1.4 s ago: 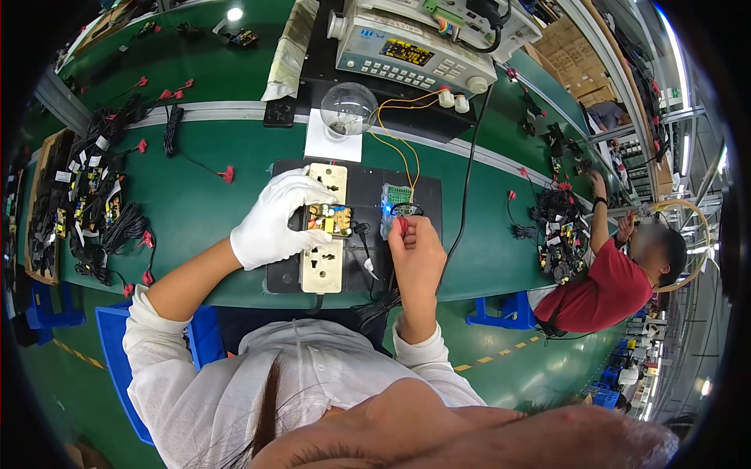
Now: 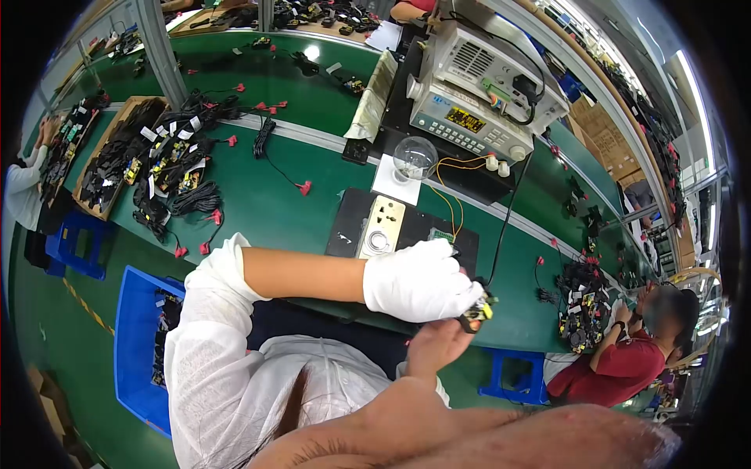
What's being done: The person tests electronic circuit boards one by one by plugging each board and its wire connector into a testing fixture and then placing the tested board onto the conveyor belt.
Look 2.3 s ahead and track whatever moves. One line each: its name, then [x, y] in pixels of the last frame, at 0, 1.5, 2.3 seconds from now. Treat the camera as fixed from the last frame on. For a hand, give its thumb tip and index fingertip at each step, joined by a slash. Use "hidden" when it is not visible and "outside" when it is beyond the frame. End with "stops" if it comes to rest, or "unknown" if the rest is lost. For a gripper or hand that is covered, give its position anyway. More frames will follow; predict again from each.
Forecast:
circuit board in black case with cable and red connector: [475, 311] hidden [553, 222]
circuit board in black case with white-tagged cable and red connector: [352, 86] [344, 10] [354, 211]
left hand: [455, 305]/[467, 293] [341, 38]/[346, 21] [378, 237]/[384, 198]
right hand: [452, 318]/[471, 288] [538, 199]/[545, 187] [546, 333]/[538, 323]

